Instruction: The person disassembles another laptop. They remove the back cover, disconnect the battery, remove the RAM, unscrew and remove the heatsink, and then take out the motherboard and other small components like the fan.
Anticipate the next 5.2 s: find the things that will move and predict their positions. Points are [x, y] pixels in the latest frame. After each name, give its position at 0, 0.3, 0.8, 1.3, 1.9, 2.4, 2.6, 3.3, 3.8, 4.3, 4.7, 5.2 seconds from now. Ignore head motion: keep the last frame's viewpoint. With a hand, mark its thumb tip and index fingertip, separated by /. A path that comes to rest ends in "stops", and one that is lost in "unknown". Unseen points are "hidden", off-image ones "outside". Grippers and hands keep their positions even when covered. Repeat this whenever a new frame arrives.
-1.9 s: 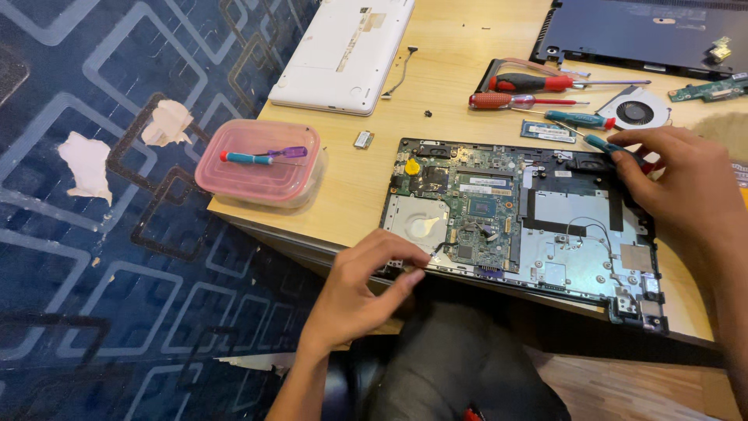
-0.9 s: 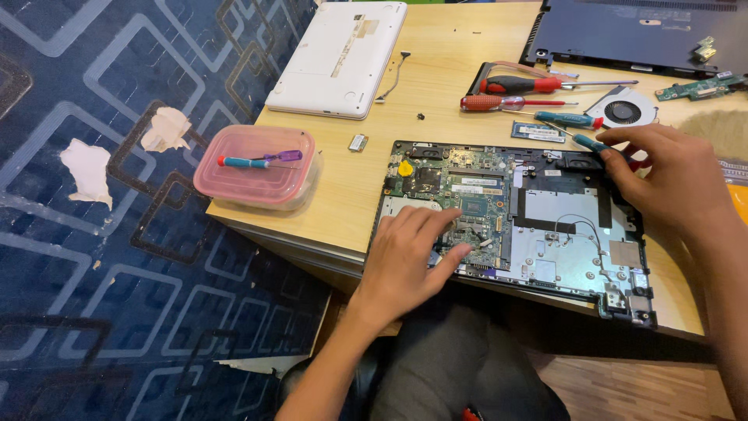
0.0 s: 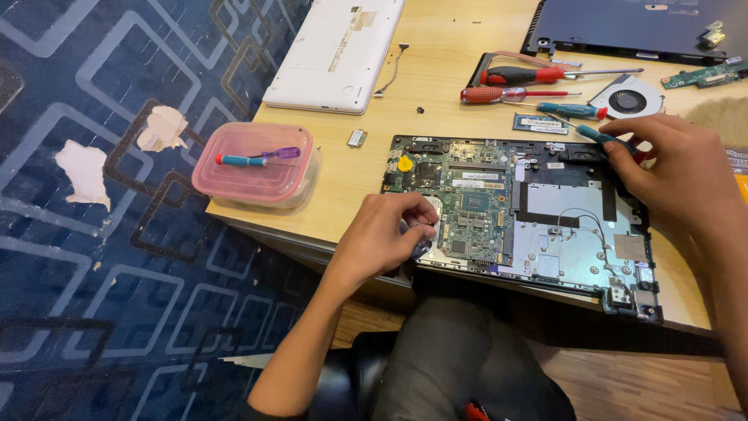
teal precision screwdriver with red cap: [604, 140] [604, 138] [604, 140] [605, 140] [606, 140] [606, 141] [606, 141] [602, 141] [600, 143] [603, 140] [600, 137] [619, 125]
left hand: [429, 230]/[433, 225] [435, 228]/[438, 226] [436, 225]/[441, 222] [434, 225]/[443, 223] [436, 229]/[441, 224] [438, 227]/[443, 220] [437, 227]/[442, 221] [441, 228]/[444, 222] [446, 234]/[449, 229] [457, 232]/[455, 217] [408, 214]/[411, 204] [408, 298]/[394, 259]
right hand: [612, 147]/[605, 130] [613, 145]/[607, 131] [611, 145]/[605, 132] [608, 150]/[599, 133] [606, 149]/[598, 134] [606, 151]/[600, 134] [606, 151]/[598, 132] [603, 148]/[596, 132] [601, 149]/[594, 132] [605, 144]/[604, 127] [611, 138]/[615, 118] [570, 195]/[568, 145]

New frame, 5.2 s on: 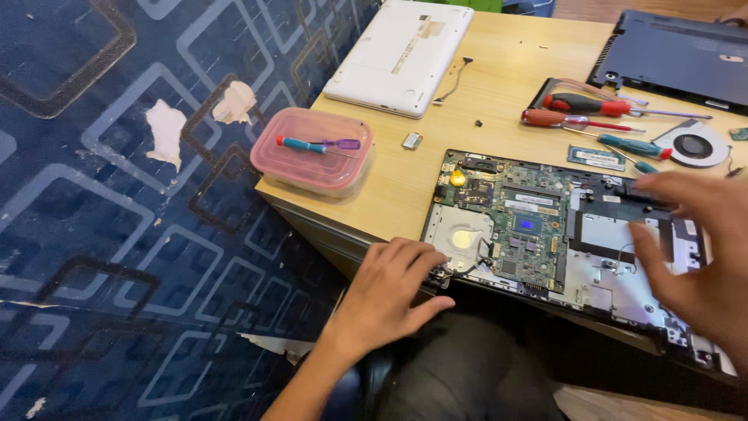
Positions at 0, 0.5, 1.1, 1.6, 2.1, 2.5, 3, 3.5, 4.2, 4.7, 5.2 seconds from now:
small wireless card with white label: [411, 140] [411, 140] hidden hidden hidden [564, 269] [570, 274] [578, 275] [579, 259] [573, 262] [568, 260]
left hand: [452, 303]/[442, 263] [439, 275]/[440, 247] [425, 158]/[423, 145] [415, 145]/[414, 142] [588, 259]/[589, 247] [561, 273]/[575, 252] [563, 275]/[585, 274] [580, 282]/[589, 267] [581, 271]/[571, 252] [543, 251]/[546, 240] [545, 258]/[551, 244]
right hand: [633, 227]/[642, 179] [490, 270]/[479, 248] [487, 265]/[485, 238] [637, 245]/[638, 216] [588, 291]/[580, 255] [591, 283]/[577, 255] [592, 282]/[575, 258] [600, 283]/[602, 243] [589, 284]/[598, 250] [580, 279]/[588, 251] [574, 275]/[577, 250]

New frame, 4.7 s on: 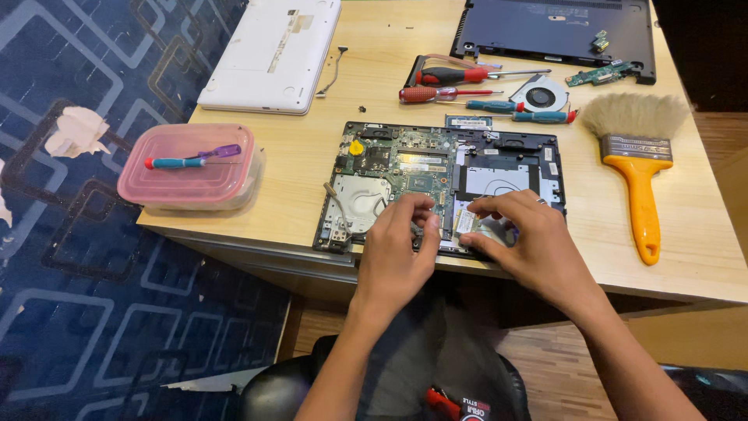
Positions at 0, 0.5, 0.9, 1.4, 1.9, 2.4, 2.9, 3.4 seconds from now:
left hand: [431, 217]/[432, 206] [435, 224]/[437, 209] [437, 225]/[438, 211] [438, 226]/[441, 208] [437, 231]/[444, 217] [439, 232]/[443, 215] [459, 243]/[461, 216] [460, 245]/[462, 230]
right hand: [470, 235]/[471, 208] [466, 232]/[465, 210] [462, 236]/[465, 212] [461, 235]/[464, 213] [456, 230]/[460, 210] [469, 228]/[462, 200] [519, 208]/[494, 198] [531, 196]/[512, 188]

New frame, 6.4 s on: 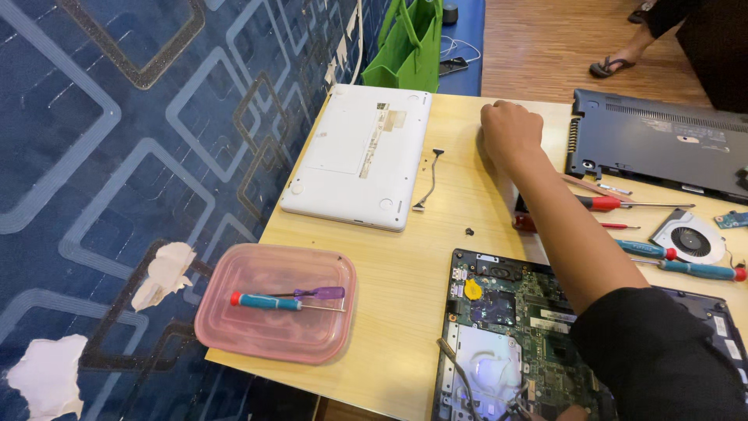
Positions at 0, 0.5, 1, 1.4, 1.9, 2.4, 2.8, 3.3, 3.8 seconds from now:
right hand: [494, 127]/[490, 122] [499, 131]/[494, 125] [502, 142]/[507, 142] [703, 378]/[702, 376] outside [747, 412]/[747, 410] outside outside [738, 380]/[726, 356]

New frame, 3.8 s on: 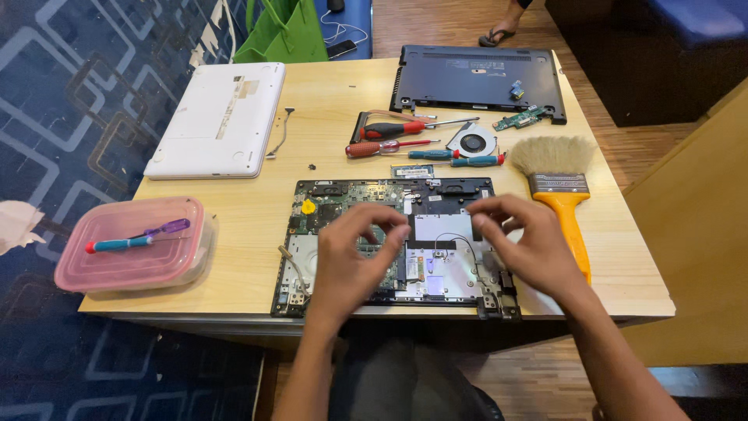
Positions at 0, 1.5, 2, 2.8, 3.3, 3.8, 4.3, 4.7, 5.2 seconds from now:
teal precision screwdriver with red cap: [475, 161] [447, 156] [448, 157] [474, 140] [527, 184] [464, 236] [469, 232] [468, 229] [460, 233]
left hand: [407, 228]/[407, 220] [384, 170]/[383, 162] [386, 165]/[383, 159] [400, 220]/[397, 200] [421, 280]/[424, 272] [412, 293]/[423, 281] stops
right hand: [473, 219]/[469, 206] [462, 157]/[450, 151] [465, 159]/[453, 156] [478, 146]/[482, 126] [540, 183]/[539, 162] [461, 237]/[466, 222] [470, 234]/[478, 229] [464, 230]/[472, 218] [456, 233]/[463, 220]

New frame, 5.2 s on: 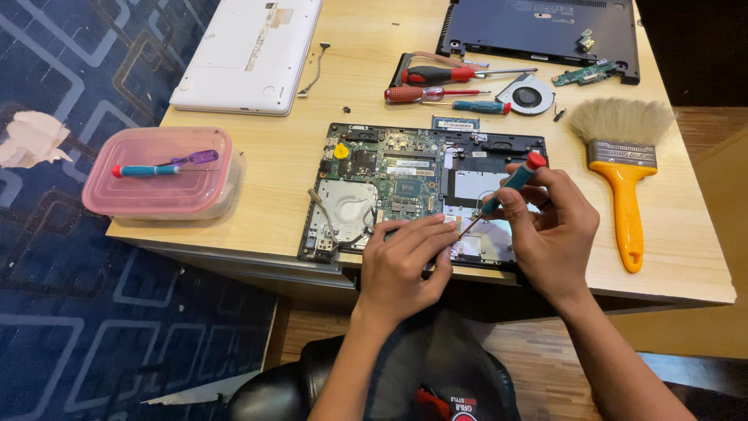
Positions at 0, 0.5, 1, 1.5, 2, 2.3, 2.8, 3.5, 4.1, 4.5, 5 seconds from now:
teal precision screwdriver with red cap: [510, 187] [493, 203] [498, 199] [494, 202] [492, 197] [487, 199] [475, 207] [468, 196] hidden hidden hidden
left hand: [445, 247]/[459, 236] [444, 247]/[458, 236] [445, 246]/[457, 237] [445, 245]/[457, 238] [452, 244]/[458, 234] [451, 243]/[458, 238] [447, 243]/[454, 237] [451, 239]/[457, 232] [494, 188]/[486, 182] [500, 190]/[499, 182] [503, 185]/[498, 181]
right hand: [504, 188]/[512, 175] [480, 213]/[502, 193] [486, 209]/[511, 183] [479, 210]/[510, 188] [475, 205]/[508, 183] [468, 210]/[501, 187] [452, 208]/[477, 201] [457, 205]/[465, 183] [472, 202]/[476, 186] [471, 202]/[483, 186] [479, 207]/[479, 183]

